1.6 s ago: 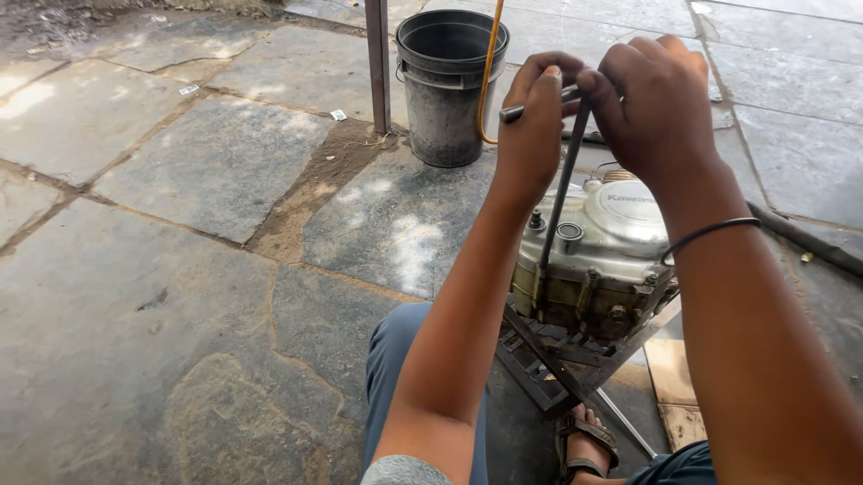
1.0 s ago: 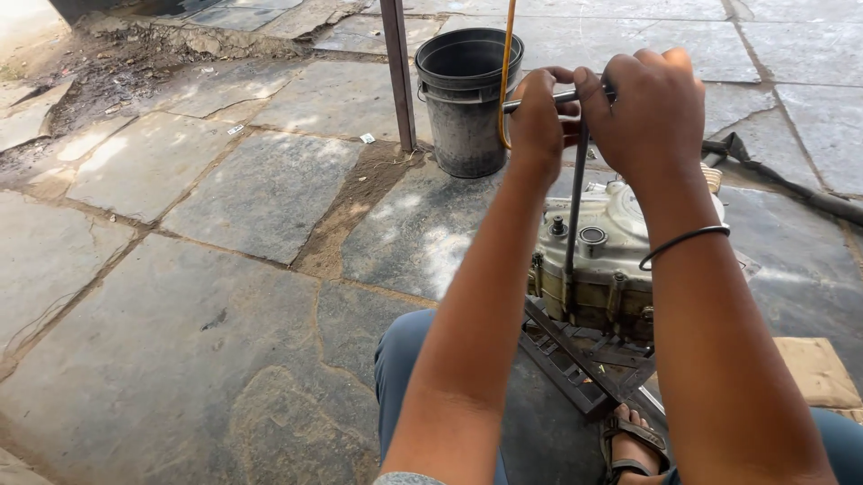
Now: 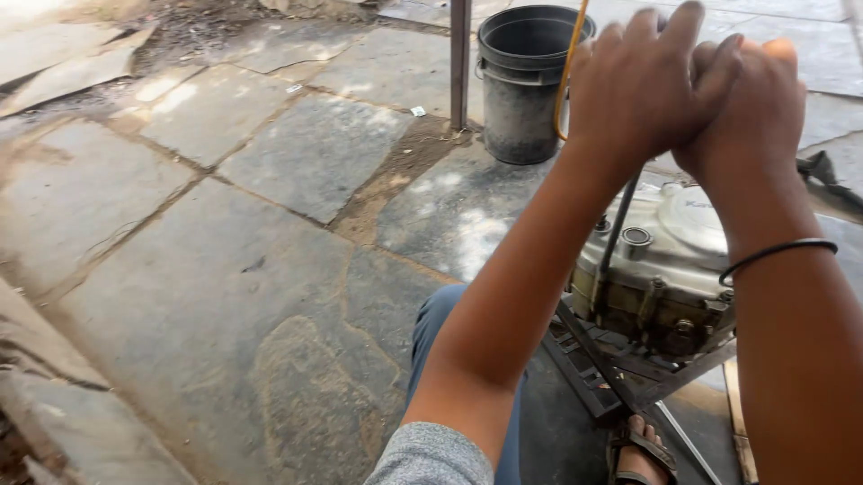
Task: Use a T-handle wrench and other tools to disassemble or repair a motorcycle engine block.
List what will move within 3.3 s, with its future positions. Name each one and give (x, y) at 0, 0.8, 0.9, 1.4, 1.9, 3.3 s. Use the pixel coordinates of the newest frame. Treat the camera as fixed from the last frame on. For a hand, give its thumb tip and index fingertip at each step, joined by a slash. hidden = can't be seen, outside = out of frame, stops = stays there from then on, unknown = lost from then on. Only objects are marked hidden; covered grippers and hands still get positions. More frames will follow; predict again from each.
metal T-handle wrench: (631, 186) (634, 156) (631, 159) (630, 165) (641, 158) (641, 178)
left hand: (724, 39)/outside (726, 46)/(668, 55) (720, 36)/(662, 56) (717, 38)/(654, 49) (725, 21)/(665, 54) (716, 42)/(672, 47)
right hand: (680, 94)/(693, 106) (691, 85)/(689, 100) (712, 90)/(708, 107) (677, 80)/(683, 91) (679, 78)/(684, 81) (676, 110)/(699, 77)

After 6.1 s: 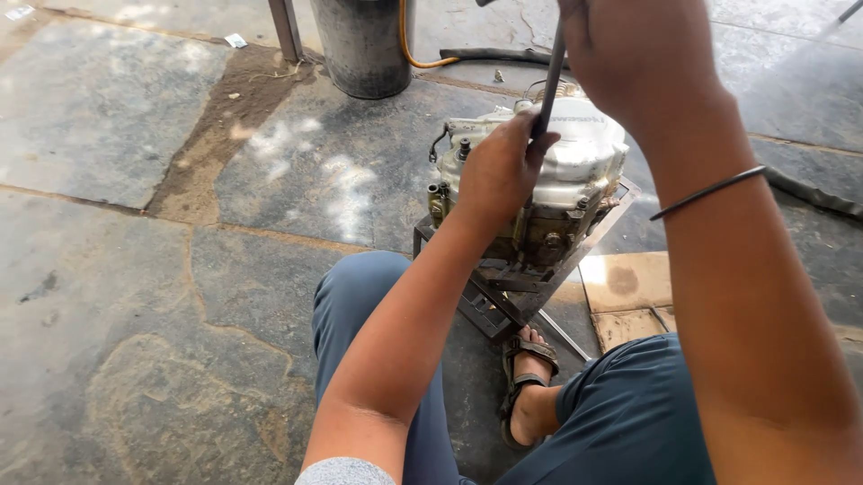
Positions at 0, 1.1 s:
metal T-handle wrench: (549, 94) (587, 82)
left hand: (554, 135)/(538, 126) (569, 183)/(559, 143)
right hand: outside/(582, 13) (590, 136)/(584, 108)

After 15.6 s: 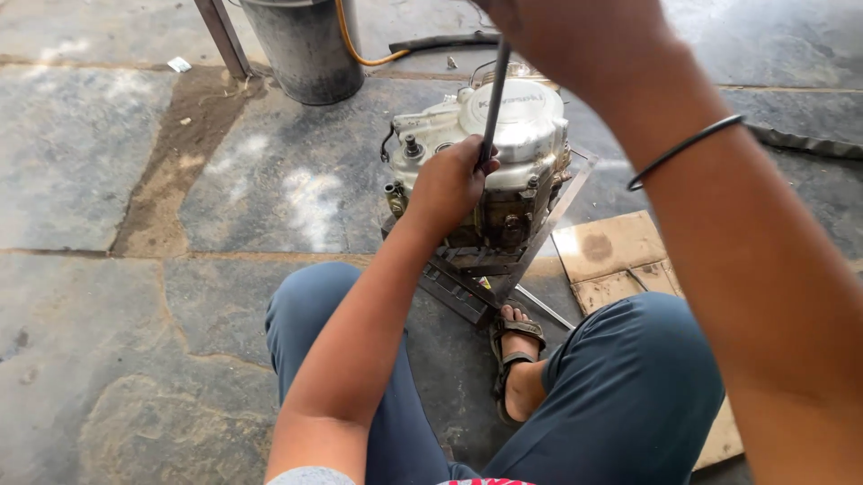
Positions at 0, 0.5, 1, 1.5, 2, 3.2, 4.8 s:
metal T-handle wrench: (496, 94) (547, 74) (561, 89) (556, 98) (532, 96) hidden hidden
left hand: (486, 163)/(487, 152) (533, 148)/(532, 137) (537, 157)/(547, 143) (537, 167)/(539, 150) (529, 172)/(530, 161) unknown

